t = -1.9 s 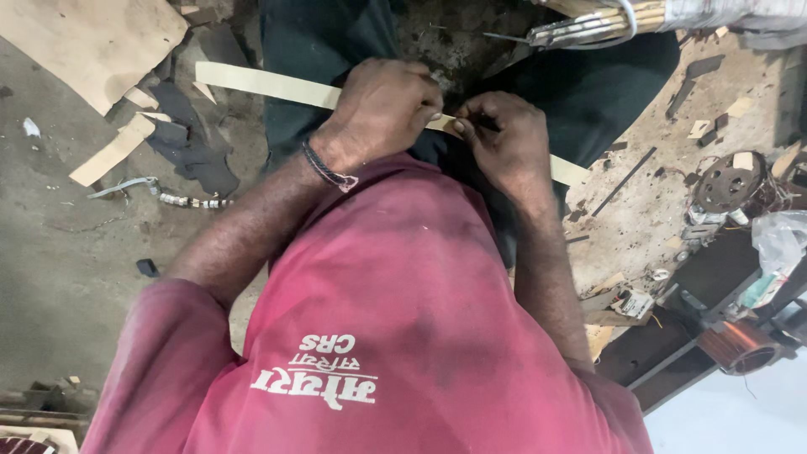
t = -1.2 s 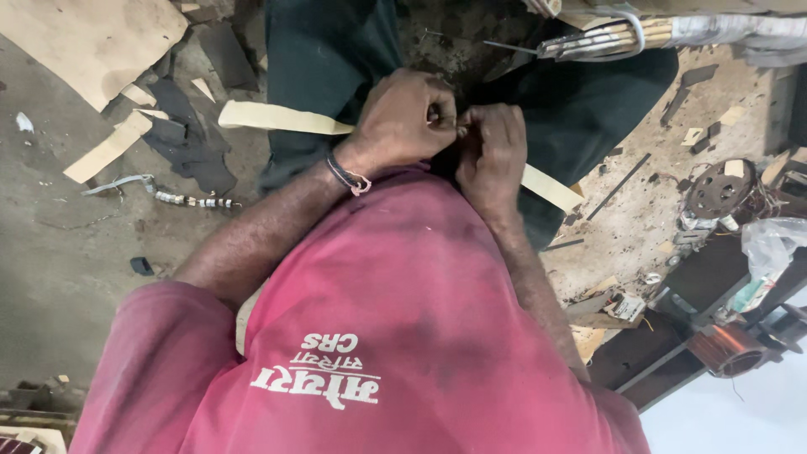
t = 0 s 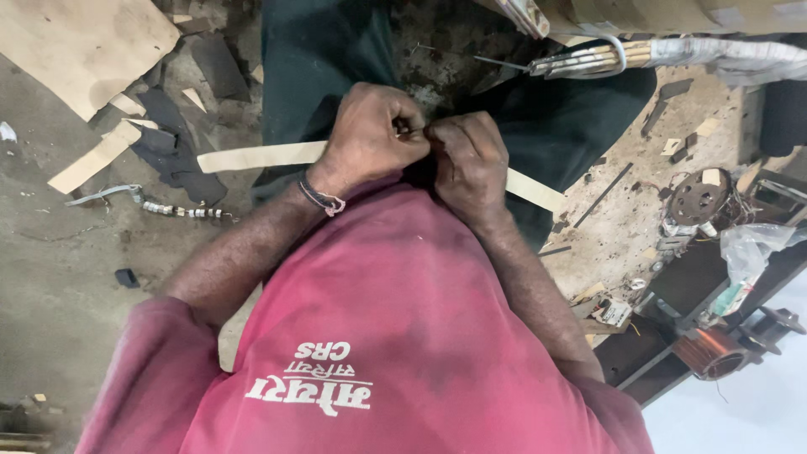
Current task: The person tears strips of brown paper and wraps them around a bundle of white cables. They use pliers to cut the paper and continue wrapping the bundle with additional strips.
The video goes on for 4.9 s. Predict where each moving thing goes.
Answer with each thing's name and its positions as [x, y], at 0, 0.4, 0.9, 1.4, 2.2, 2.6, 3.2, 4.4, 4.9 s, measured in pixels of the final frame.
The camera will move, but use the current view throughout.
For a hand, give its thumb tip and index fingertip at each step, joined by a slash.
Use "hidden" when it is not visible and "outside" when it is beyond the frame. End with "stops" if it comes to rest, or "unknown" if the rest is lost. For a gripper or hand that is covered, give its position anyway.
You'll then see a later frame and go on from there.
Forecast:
long tan paper strip: [520, 185] [517, 183] [550, 195] [540, 173] [519, 174] [462, 177] [426, 109] [401, 119] [401, 119]
brown paper strip: [290, 154] [275, 169] [285, 121] [409, 121] [267, 193] [216, 158] [114, 86] outside outside
left hand: [418, 134]/[411, 131] [416, 146]/[406, 151] [413, 153]/[419, 101] [413, 130]/[409, 119] [334, 38]/[337, 40] unknown
right hand: [439, 138]/[433, 130] [434, 142]/[430, 138] [438, 125]/[435, 105] [429, 128]/[440, 119] [392, 147]/[404, 146] [294, 158]/[281, 126] [282, 126]/[286, 114] outside outside

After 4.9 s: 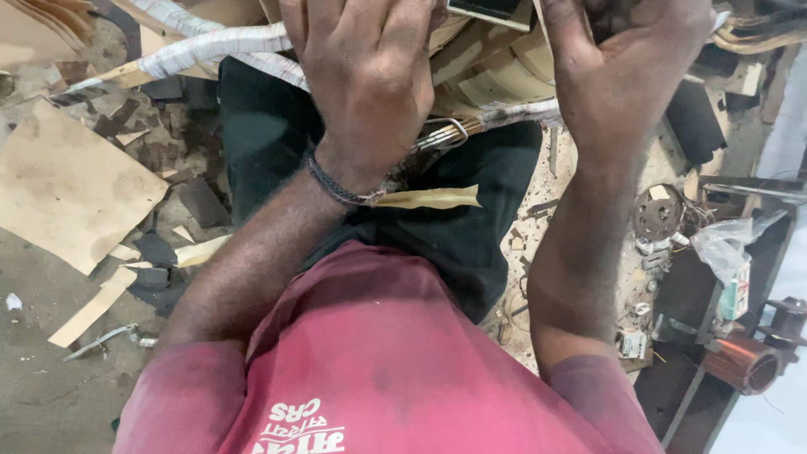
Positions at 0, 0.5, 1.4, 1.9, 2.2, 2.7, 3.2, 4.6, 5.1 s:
brown paper strip: [542, 19] outside outside outside outside [476, 34] [378, 40] hidden hidden
left hand: [423, 9]/outside outside outside unknown
right hand: outside/[572, 15] outside outside outside outside [446, 93]/[479, 75] [247, 221]/[226, 213] unknown

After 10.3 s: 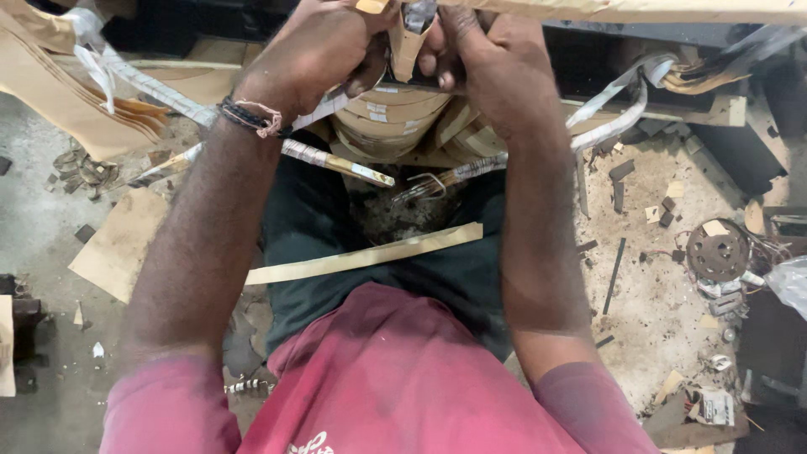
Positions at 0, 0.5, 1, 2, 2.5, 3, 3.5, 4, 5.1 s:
brown paper strip: [406, 44] [406, 49] [409, 44] [415, 27] [412, 37] [416, 0] [410, 6] outside outside
left hand: [399, 2]/[417, 46] [396, 1]/[415, 54] [399, 4]/[422, 27] [422, 38]/[401, 10] [422, 32]/outside outside/[427, 5] outside/[418, 1] outside/[407, 11] [431, 35]/[436, 0]
right hand: [450, 1]/[431, 43] outside/[445, 25] outside/[491, 11] outside [387, 22]/[407, 14] [444, 55]/[461, 20] [426, 39]/[441, 18] [430, 40]/[448, 21] [434, 78]/[433, 47]

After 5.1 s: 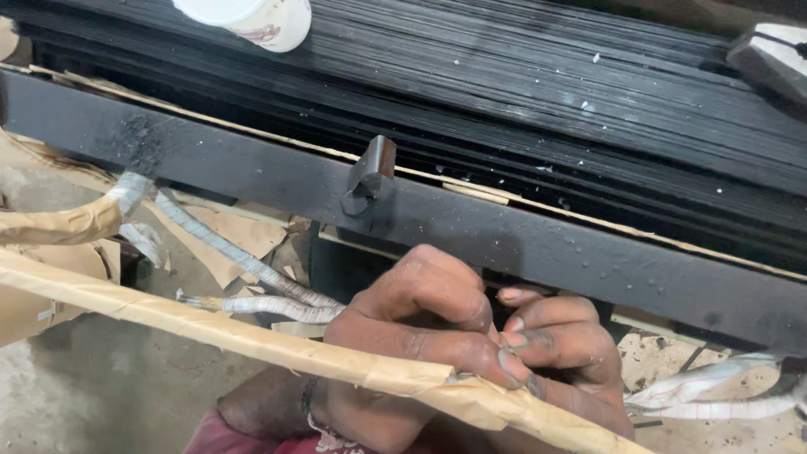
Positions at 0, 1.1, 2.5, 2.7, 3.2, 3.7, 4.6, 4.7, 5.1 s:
long tan paper strip: [300, 329] [300, 329] [393, 389] [431, 423] [421, 439] [427, 416] [434, 415] stops
brown paper strip: [485, 401] [457, 305] [378, 359] stops
white cloth tape: [695, 429] [695, 429] [695, 429] [695, 429] [695, 429] [695, 429] [697, 323] [706, 336] [701, 346]
left hand: [490, 390]/[503, 371] [442, 298]/[444, 280] [285, 345]/[285, 336] [300, 360]/[300, 345] [345, 385]/[354, 378] [277, 319]/[276, 307] [659, 332]/[636, 300] [670, 343]/[646, 322] [730, 394]/[728, 374]
right hand: [487, 401]/[494, 374] outside [418, 407]/[436, 373] [464, 438]/[484, 408] [443, 450]/[452, 420] [455, 403]/[470, 385] [755, 348]/[804, 358] [757, 356]/outside [767, 367]/[790, 371]

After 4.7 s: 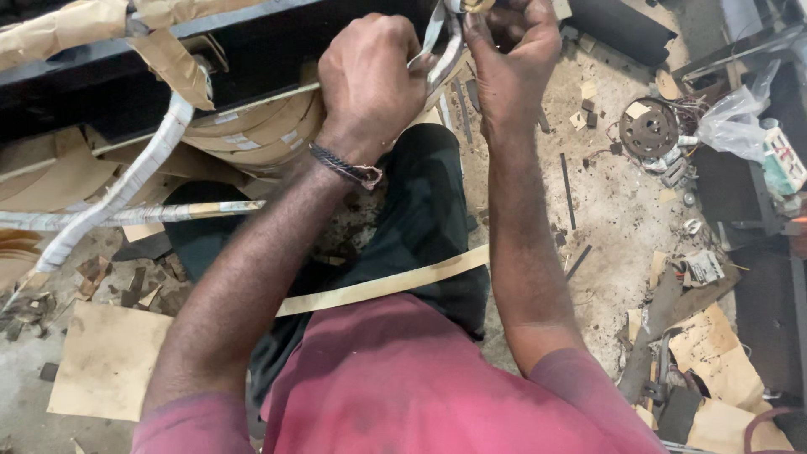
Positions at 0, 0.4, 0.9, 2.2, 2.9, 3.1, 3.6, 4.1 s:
white cloth tape: [432, 30] [422, 25] [373, 26] [461, 34] [418, 49] [424, 82] [427, 114] [455, 107]
left hand: [428, 57]/[407, 54] [438, 21]/[424, 7] outside/[403, 20] [469, 41]/[443, 40] [388, 62]/[389, 49] [394, 119]/[395, 119] [399, 201]/[401, 185] [416, 238]/[417, 233]
right hand: [466, 25]/[487, 4] [468, 19]/[480, 16] [494, 21]/outside [412, 113]/[421, 114] [458, 42]/[465, 45] [442, 43]/[448, 48] [433, 110]/[430, 93] [457, 137]/[434, 148]

